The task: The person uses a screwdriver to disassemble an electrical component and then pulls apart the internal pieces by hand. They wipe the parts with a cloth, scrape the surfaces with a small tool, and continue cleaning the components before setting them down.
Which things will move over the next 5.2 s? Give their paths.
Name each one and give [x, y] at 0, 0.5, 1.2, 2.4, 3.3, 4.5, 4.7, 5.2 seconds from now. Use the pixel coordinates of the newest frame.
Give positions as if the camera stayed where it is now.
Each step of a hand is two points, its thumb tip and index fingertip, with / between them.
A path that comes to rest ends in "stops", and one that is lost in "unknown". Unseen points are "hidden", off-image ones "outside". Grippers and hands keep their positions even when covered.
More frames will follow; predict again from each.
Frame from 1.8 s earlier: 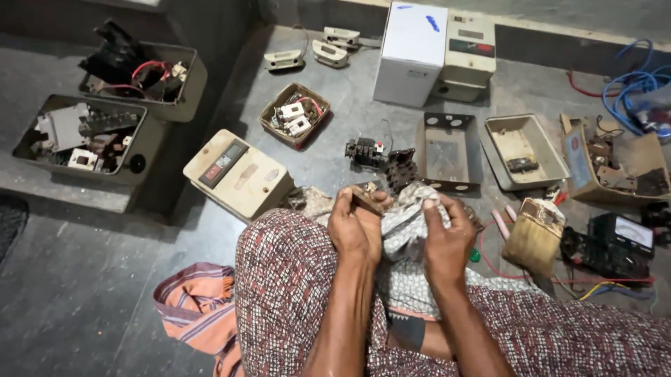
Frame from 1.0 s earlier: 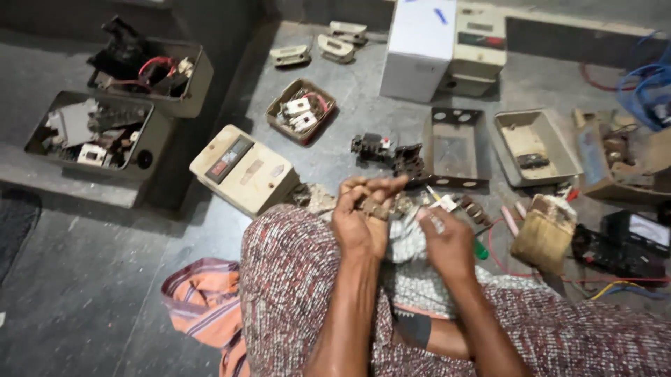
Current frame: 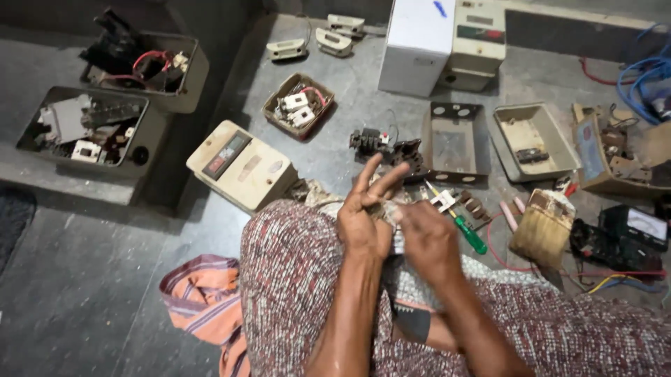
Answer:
small brown contact carrier: [376, 208] [380, 210] [381, 211] [375, 204] [389, 213] [396, 199] [397, 190] [393, 188]
white and grey patterned cloth: [404, 260] [403, 261] [400, 260] [398, 254] [404, 256] [415, 249] [407, 252] [403, 253]
left hand: [366, 195]/[372, 155] [367, 194]/[380, 168] [364, 186]/[384, 177] [361, 190]/[380, 169] [384, 187]/[390, 160] [383, 192]/[393, 184] [386, 191]/[393, 185] [385, 191]/[396, 195]
right hand: [405, 216]/[401, 209] [388, 217]/[388, 212] [394, 219]/[392, 215] [392, 218]/[392, 208] [399, 227]/[401, 232] [423, 201]/[424, 191] [404, 197]/[407, 196] [401, 190]/[405, 198]

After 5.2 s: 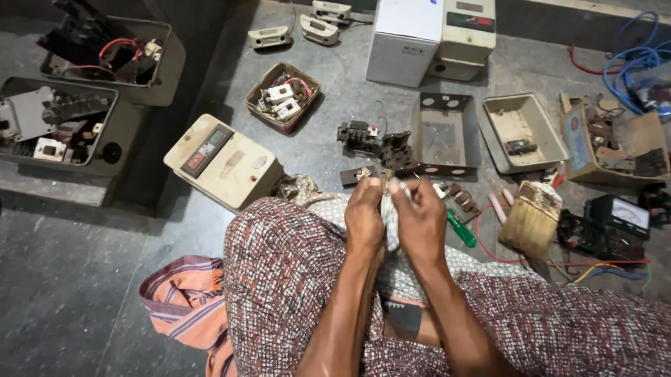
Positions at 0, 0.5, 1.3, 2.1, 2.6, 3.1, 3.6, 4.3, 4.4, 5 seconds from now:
white and grey patterned cloth: [395, 249] [395, 244] [402, 243] [392, 248] [394, 248] [394, 247] [395, 247] [402, 239] stops
right hand: [393, 186]/[397, 194] [392, 176]/[394, 181] [416, 181]/[418, 179] [391, 185]/[395, 185] [389, 179]/[395, 177] [389, 171]/[396, 170] [391, 171]/[397, 171] [407, 177]/[401, 177] [410, 173]/[401, 176] [392, 181]/[395, 189]

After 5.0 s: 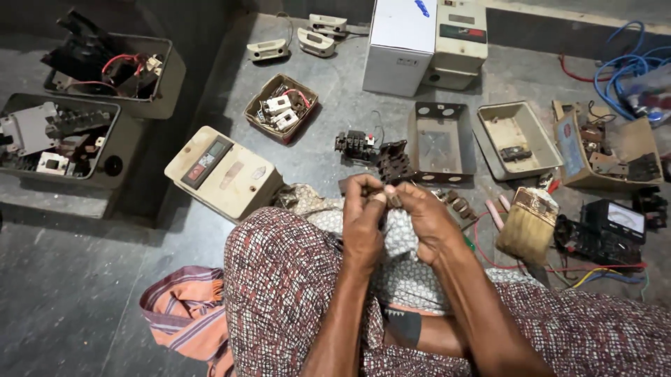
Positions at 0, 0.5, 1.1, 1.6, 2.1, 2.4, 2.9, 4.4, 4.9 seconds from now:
small brown contact carrier: [377, 194] [384, 195] [378, 174] [379, 186] [372, 188] [378, 189] [397, 183] [410, 185] [406, 201]
white and grey patterned cloth: [399, 248] [413, 248] [413, 245] [418, 239] [411, 249] [408, 262] [410, 247] [414, 243] [420, 245]
left hand: [380, 198]/[377, 186] [371, 194]/[380, 178] [382, 171]/[384, 165] [385, 209]/[384, 174] [383, 210]/[384, 177] [367, 190]/[383, 172] [393, 188]/[400, 172] [405, 200]/[411, 186] [409, 222]/[414, 194]
right hand: [388, 187]/[391, 196] [425, 219]/[426, 188] [441, 213]/[437, 207] [447, 191]/[445, 186] [405, 224]/[407, 224] [405, 243]/[392, 239] [414, 200]/[412, 192] [423, 192]/[429, 200] [430, 194]/[433, 197]

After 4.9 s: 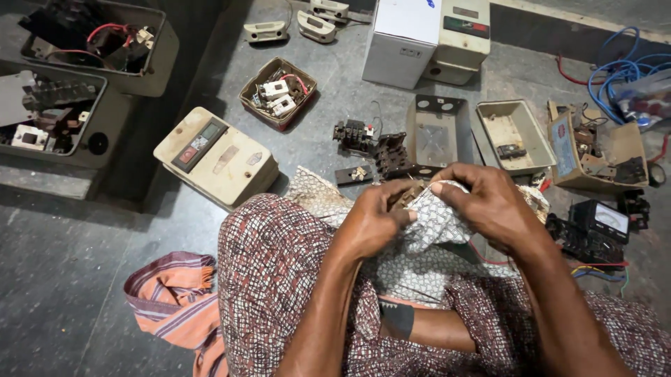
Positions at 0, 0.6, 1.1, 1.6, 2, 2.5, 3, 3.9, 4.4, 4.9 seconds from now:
small brown contact carrier: [410, 195] [409, 197] [408, 199] [401, 198] [391, 197] [397, 197] [418, 202] [426, 178] [418, 166] [413, 162]
left hand: [412, 216]/[418, 188] [405, 223]/[413, 192] [394, 225]/[400, 202] [388, 207]/[396, 208] [389, 195]/[393, 203] [407, 203]/[401, 189] [406, 194]/[411, 196] [409, 188]/[417, 180] [406, 185]/[407, 185] [406, 180]/[413, 180]
right hand: [435, 188]/[436, 192] [433, 192]/[428, 189] [431, 191]/[431, 199] [435, 206]/[437, 206] [432, 214]/[430, 215] [462, 193]/[457, 187] [428, 204]/[419, 195] [443, 185]/[441, 186] [440, 172]/[438, 177] [439, 169]/[440, 171]

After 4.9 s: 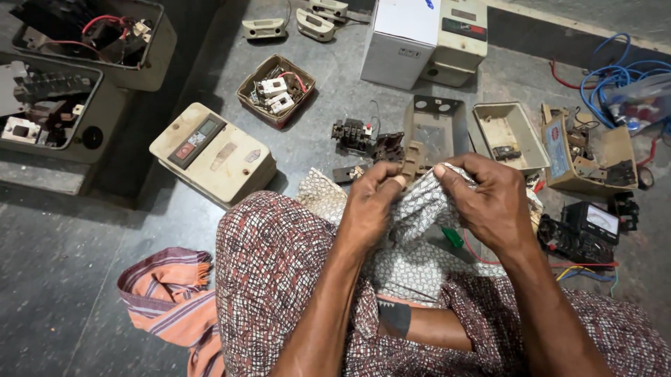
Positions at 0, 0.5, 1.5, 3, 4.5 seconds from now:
small brown contact carrier: [412, 162] [421, 163] [418, 183] [433, 185] [434, 189]
white and grey patterned cloth: [419, 232] [417, 232] [419, 232] [420, 235] [433, 207]
left hand: [405, 180]/[412, 180] [403, 181]/[413, 179] [399, 202]/[410, 199] [414, 206]/[426, 197] [411, 210]/[423, 197]
right hand: [439, 170]/[439, 172] [438, 172]/[436, 177] [444, 167]/[448, 173] [460, 164]/[460, 167] [468, 138]/[468, 146]

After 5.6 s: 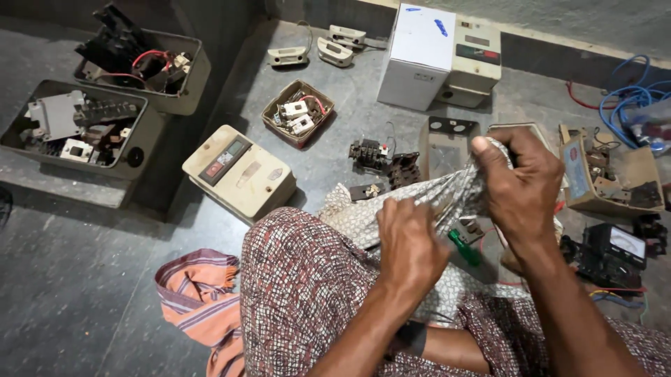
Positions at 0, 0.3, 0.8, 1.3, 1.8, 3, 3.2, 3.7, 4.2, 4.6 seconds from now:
small brown contact carrier: [438, 212] [410, 240] [418, 187] [407, 213] [403, 209] [364, 197] [361, 195] [402, 188] [413, 187] [409, 184]
white and grey patterned cloth: [435, 206] [426, 222] [427, 240] [417, 256] [415, 254] [405, 249] [425, 273] [428, 276] [419, 270] [419, 270]
left hand: [422, 230]/[430, 223] [387, 265]/[398, 251] [419, 201]/[424, 184] [399, 189]/[416, 197] [389, 191]/[413, 206] [337, 182]/[372, 195] [345, 183]/[370, 192] [395, 180]/[409, 181] [395, 170]/[422, 176] [397, 173]/[420, 174]
right hand: [479, 140]/[479, 149] [492, 152]/[490, 158] [460, 177]/[448, 172] [416, 197]/[415, 178] [418, 187]/[417, 179] [394, 230]/[415, 202] [364, 249]/[363, 229] [357, 253]/[352, 245] [468, 235]/[470, 235] [468, 256]/[477, 241]

